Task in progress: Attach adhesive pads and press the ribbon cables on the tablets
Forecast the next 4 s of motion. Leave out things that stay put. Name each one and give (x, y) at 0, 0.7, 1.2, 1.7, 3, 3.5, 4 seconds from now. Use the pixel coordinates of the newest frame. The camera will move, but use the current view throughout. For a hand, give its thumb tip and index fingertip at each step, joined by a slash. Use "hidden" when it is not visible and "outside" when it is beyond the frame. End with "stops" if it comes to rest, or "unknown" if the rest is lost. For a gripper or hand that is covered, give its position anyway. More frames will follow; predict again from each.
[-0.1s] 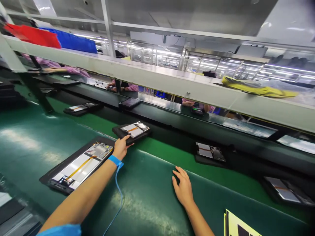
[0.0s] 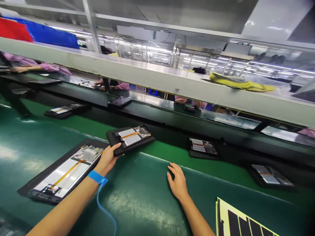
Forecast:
open tablet on black foam tray: (132, 136) (150, 162) (169, 189) (167, 192) stops
small black adhesive strip: (224, 229) (224, 229) (224, 229) (226, 228) (216, 234) (184, 221) (136, 200)
right hand: (169, 173)/(168, 167) (209, 186)/(206, 181) (231, 220)/(232, 225) (230, 222)/(230, 227) outside (193, 219)/(190, 219) (161, 200)/(158, 198)

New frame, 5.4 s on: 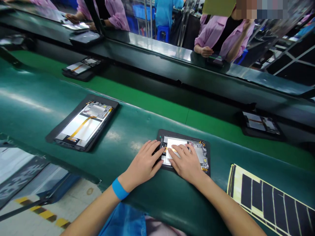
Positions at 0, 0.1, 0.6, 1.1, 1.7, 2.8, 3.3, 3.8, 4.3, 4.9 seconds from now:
left hand: (161, 159)/(165, 150) (163, 160)/(167, 150) (164, 162)/(168, 150) (165, 161)/(167, 150) (164, 162)/(167, 151) (161, 163)/(166, 151) (160, 163)/(166, 152) (160, 162)/(167, 152) (165, 153)/(172, 145) (166, 156)/(168, 158)
right hand: (170, 158)/(168, 150) (170, 158)/(168, 150) (170, 158)/(168, 150) (169, 159)/(168, 151) (168, 160)/(167, 151) (171, 160)/(167, 151) (171, 160)/(167, 151) (171, 160)/(167, 150) (176, 150)/(174, 145) (165, 144)/(164, 146)

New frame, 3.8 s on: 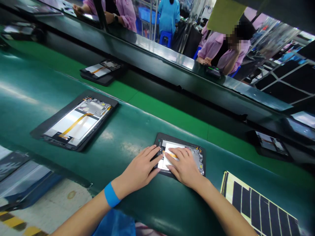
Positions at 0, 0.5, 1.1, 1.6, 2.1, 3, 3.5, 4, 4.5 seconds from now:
small black adhesive strip: hidden (159, 149) (159, 152) (162, 151) (162, 155) (163, 152) (157, 143) (156, 143) (159, 144)
left hand: (157, 167)/(165, 157) (165, 157)/(172, 150) (166, 160)/(167, 163) (166, 159)/(175, 147) (155, 149)/(164, 137) (164, 157)/(165, 168) (158, 147)/(162, 154) (155, 144)/(157, 149) (154, 150)/(160, 153)
right hand: (168, 165)/(165, 155) (175, 155)/(173, 149) (165, 148)/(164, 150) (169, 147)/(168, 149) (170, 153)/(170, 155) (169, 149)/(169, 150) (173, 144)/(174, 146) (164, 156)/(162, 159) (165, 152)/(165, 155)

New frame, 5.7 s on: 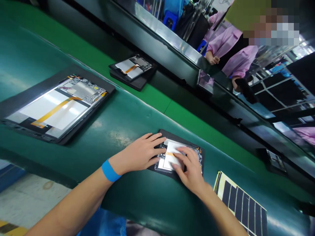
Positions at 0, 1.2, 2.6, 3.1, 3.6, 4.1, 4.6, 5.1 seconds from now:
open tablet on black foam tray: (178, 158) (267, 138) stops
open tablet on black foam tray: (132, 68) (132, 68) hidden hidden (179, 107) (187, 150) (183, 150) (183, 150)
small black adhesive strip: hidden (150, 122) hidden hidden (143, 93) (153, 128) hidden hidden
left hand: (160, 158)/(167, 152) (157, 135)/(157, 125) unknown
right hand: (175, 164)/(173, 154) (194, 137)/(194, 131) (191, 134)/(190, 131) (191, 135)/(190, 132) (202, 137)/(203, 130) (203, 150)/(197, 147) (173, 149)/(174, 140) (173, 149)/(173, 141)

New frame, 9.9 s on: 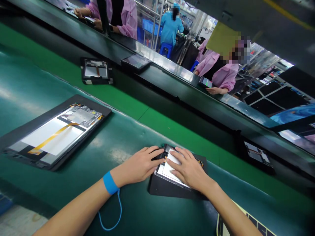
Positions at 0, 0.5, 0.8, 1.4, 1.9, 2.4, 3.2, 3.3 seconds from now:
small black adhesive strip: hidden hidden hidden (166, 151) (164, 153) (159, 158) (159, 163) (156, 159)
left hand: (157, 166)/(166, 161) (158, 167)/(166, 162) (158, 166)/(167, 161) (158, 166)/(166, 162) (158, 160)/(166, 157) (162, 165)/(166, 168) (160, 163)/(164, 169) (158, 160)/(163, 161)
right hand: (172, 171)/(166, 161) (173, 168)/(166, 161) (172, 167)/(166, 159) (168, 157)/(165, 145) (175, 151)/(173, 144) (166, 156)/(164, 155) (170, 152)/(170, 155) (172, 151)/(172, 154)

